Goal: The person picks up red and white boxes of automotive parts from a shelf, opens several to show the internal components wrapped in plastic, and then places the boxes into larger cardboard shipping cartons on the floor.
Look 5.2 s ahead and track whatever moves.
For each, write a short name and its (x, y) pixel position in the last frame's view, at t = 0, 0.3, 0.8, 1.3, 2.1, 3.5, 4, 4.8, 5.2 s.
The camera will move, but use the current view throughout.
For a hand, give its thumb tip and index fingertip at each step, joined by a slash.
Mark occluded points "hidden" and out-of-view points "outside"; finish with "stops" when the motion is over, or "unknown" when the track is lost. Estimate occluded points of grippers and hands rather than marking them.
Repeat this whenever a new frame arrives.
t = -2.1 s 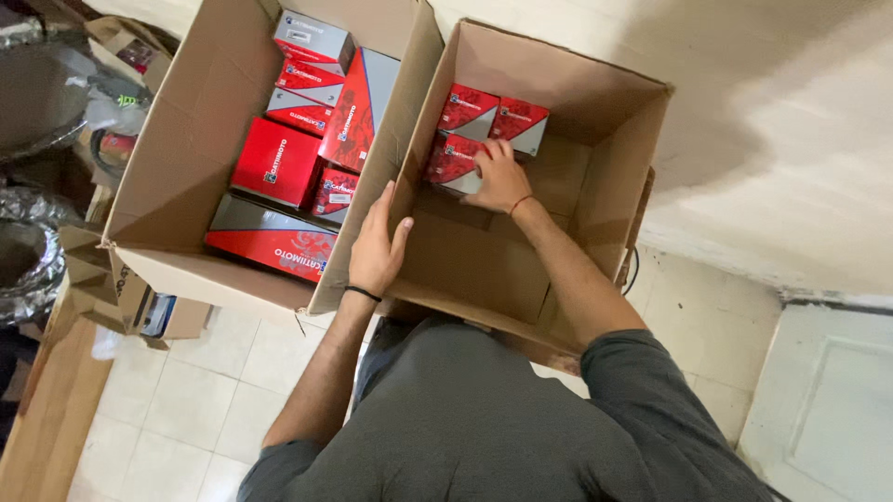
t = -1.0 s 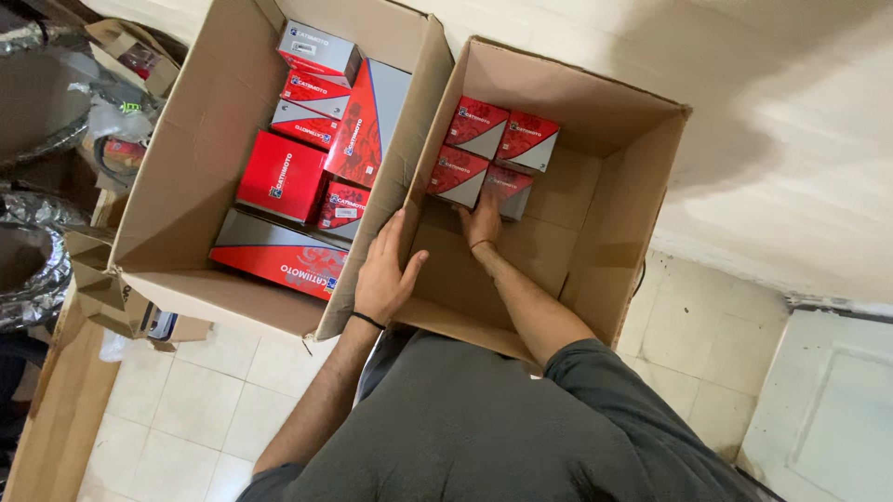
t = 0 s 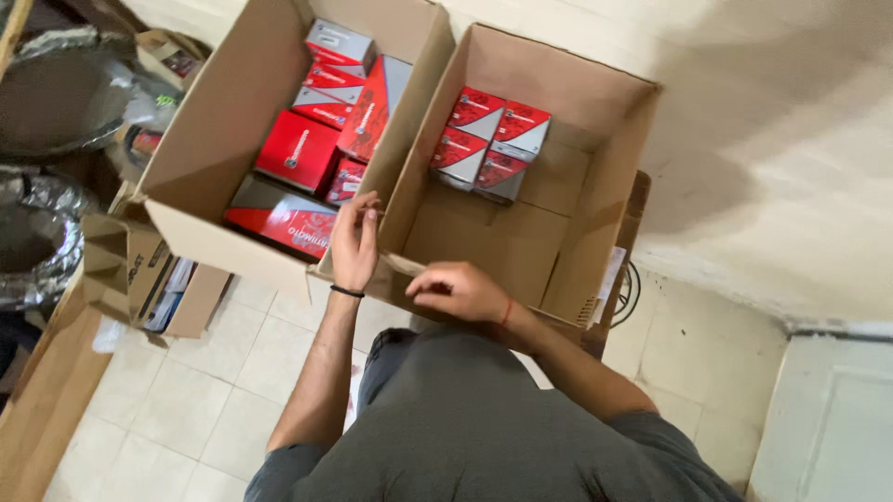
left hand: (369, 211)/(375, 194) (328, 301)/(335, 288) (303, 499)/outside (168, 501)/(176, 490) outside outside outside outside outside
right hand: (413, 301)/(407, 291) (380, 363)/(352, 339) (393, 353)/(396, 354) (320, 384)/(325, 382) (72, 467)/(82, 463) outside outside outside outside

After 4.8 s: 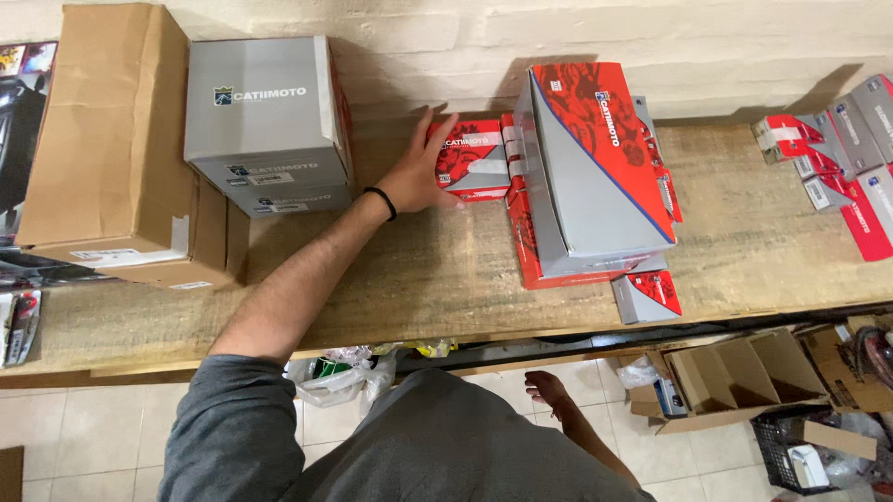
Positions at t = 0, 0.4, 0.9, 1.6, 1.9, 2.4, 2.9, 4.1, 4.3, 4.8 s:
red and grey Catimoto box with white tape: (472, 158) (463, 168) (442, 220) (525, 388) (587, 446) outside outside outside outside outside
left hand: (465, 210)/(456, 113) (464, 216)/(457, 144) (434, 261)/(426, 195) (486, 440)/(538, 380) (533, 456)/(601, 437) outside/(735, 487) outside outside outside outside
right hand: (524, 373)/(524, 370) (517, 371)/(517, 369) (514, 372)/(512, 369) (582, 433)/(560, 374) (590, 473)/(611, 429) outside outside outside outside outside

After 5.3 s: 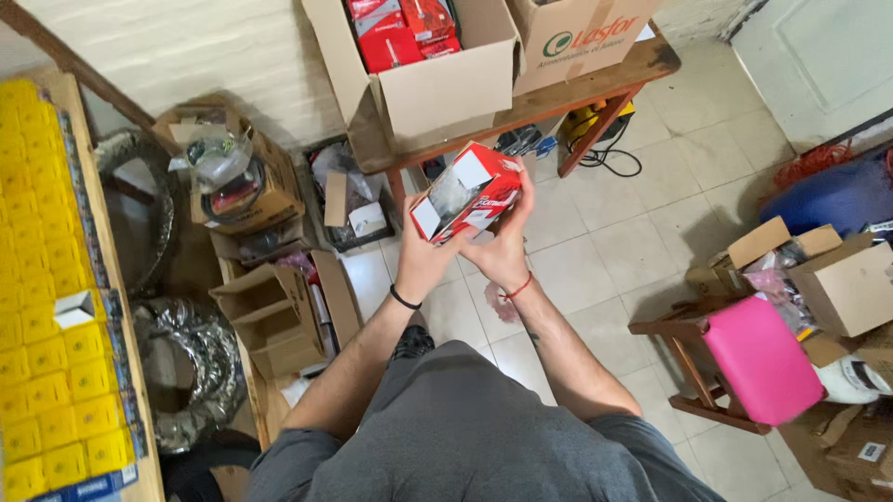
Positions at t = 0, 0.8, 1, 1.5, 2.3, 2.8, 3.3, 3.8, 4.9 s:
red and grey Catimoto box with white tape: (467, 194) (399, 107) (410, 93) (469, 63) (469, 25) (469, 17) (463, 19) (465, 20) outside
round metal part in bubble wrap: (451, 197) (408, 103) (418, 89) (478, 63) (470, 28) (445, 36) (422, 43) (423, 58) (426, 47)
left hand: (476, 231)/(436, 194) (387, 132)/(373, 84) (404, 124)/(391, 76) (456, 50)/(449, 4) (478, 65)/outside (441, 4)/outside (421, 37)/(429, 36) (411, 44)/(417, 42) (423, 48)/(430, 48)
right hand: (450, 236)/(527, 167) (453, 78)/(429, 52) (423, 127)/(439, 43) (479, 102)/(517, 46) (481, 63)/outside (486, 14)/(494, 7) outside outside outside

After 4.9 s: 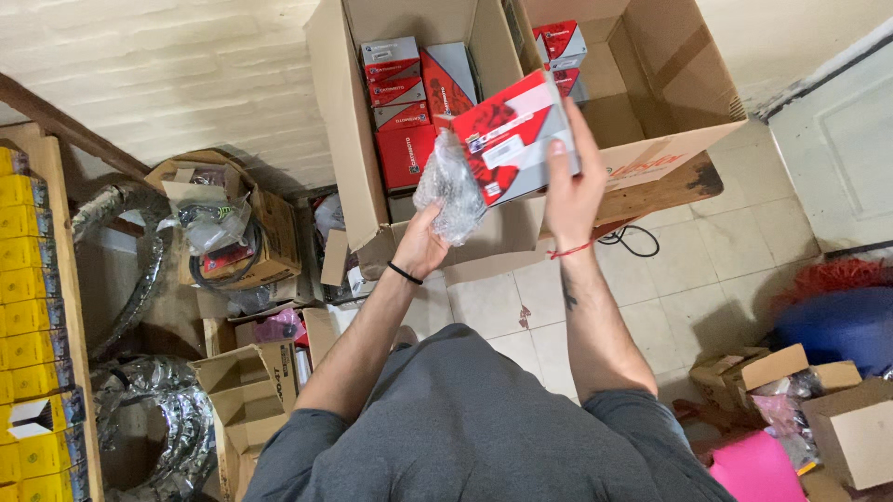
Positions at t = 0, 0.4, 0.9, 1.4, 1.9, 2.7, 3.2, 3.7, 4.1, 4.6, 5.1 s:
red and grey Catimoto box with white tape: (513, 138) (552, 146) (514, 169) (514, 171) (523, 157) (501, 180) (499, 181) (508, 180) (504, 178) (498, 184) (492, 185)
round metal part in bubble wrap: (449, 188) (440, 169) (434, 142) (475, 168) (494, 208) (458, 184) (476, 165) (495, 170) (492, 165) (480, 188) (463, 184)
left hand: (446, 193)/(453, 186) (436, 181)/(427, 160) (436, 173)/(399, 132) (466, 189)/(457, 168) (484, 225)/(496, 217) (463, 207)/(458, 152) (464, 191)/(472, 154) (483, 210)/(490, 166) (487, 213)/(489, 180) (483, 220)/(495, 169) (471, 207)/(454, 145)
right hand: (555, 143)/(566, 104) (588, 156)/(570, 152) (528, 188)/(521, 174) (525, 190)/(511, 186) (536, 189)/(513, 174) (526, 189)/(528, 163) (527, 189)/(505, 178) (537, 180)/(505, 173) (535, 177)/(500, 173) (527, 175)/(497, 175) (520, 182)/(498, 182)

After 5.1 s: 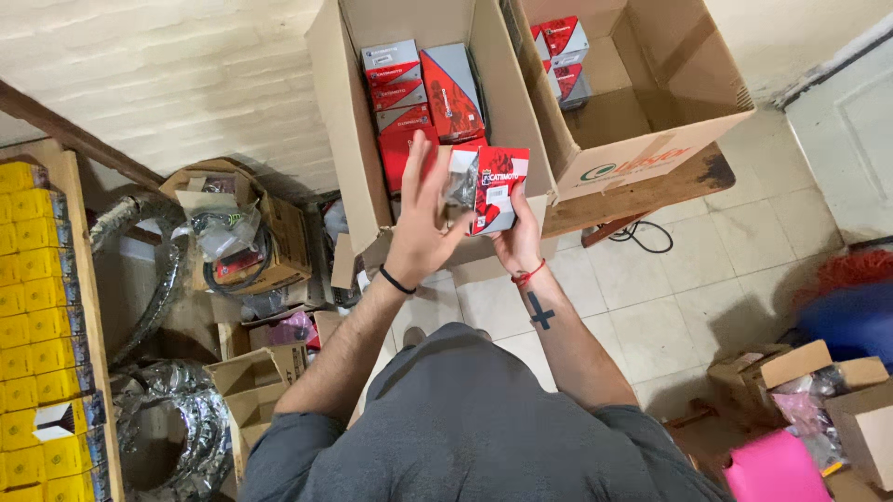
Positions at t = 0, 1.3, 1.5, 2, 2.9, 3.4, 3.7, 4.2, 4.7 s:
red and grey Catimoto box with white tape: (490, 188) (507, 184) (503, 195) (489, 164) (488, 107) (483, 93) (481, 141) (483, 164) (484, 157)
left hand: (467, 211)/(447, 151) (442, 197)/(463, 159) (460, 176)/(483, 166) (467, 176)/(440, 141) (481, 154)/(492, 67) (485, 136)/(483, 57) (483, 173)/(489, 105) (483, 196)/(495, 136) (487, 171)/(488, 124)
right hand: (519, 184)/(497, 185) (512, 211)/(548, 181) (512, 222)/(515, 216) (531, 189)/(515, 171) (505, 101)/(509, 87) (566, 108)/(543, 103) (555, 112)/(532, 108) (563, 106)/(533, 113) (564, 108)/(534, 115)

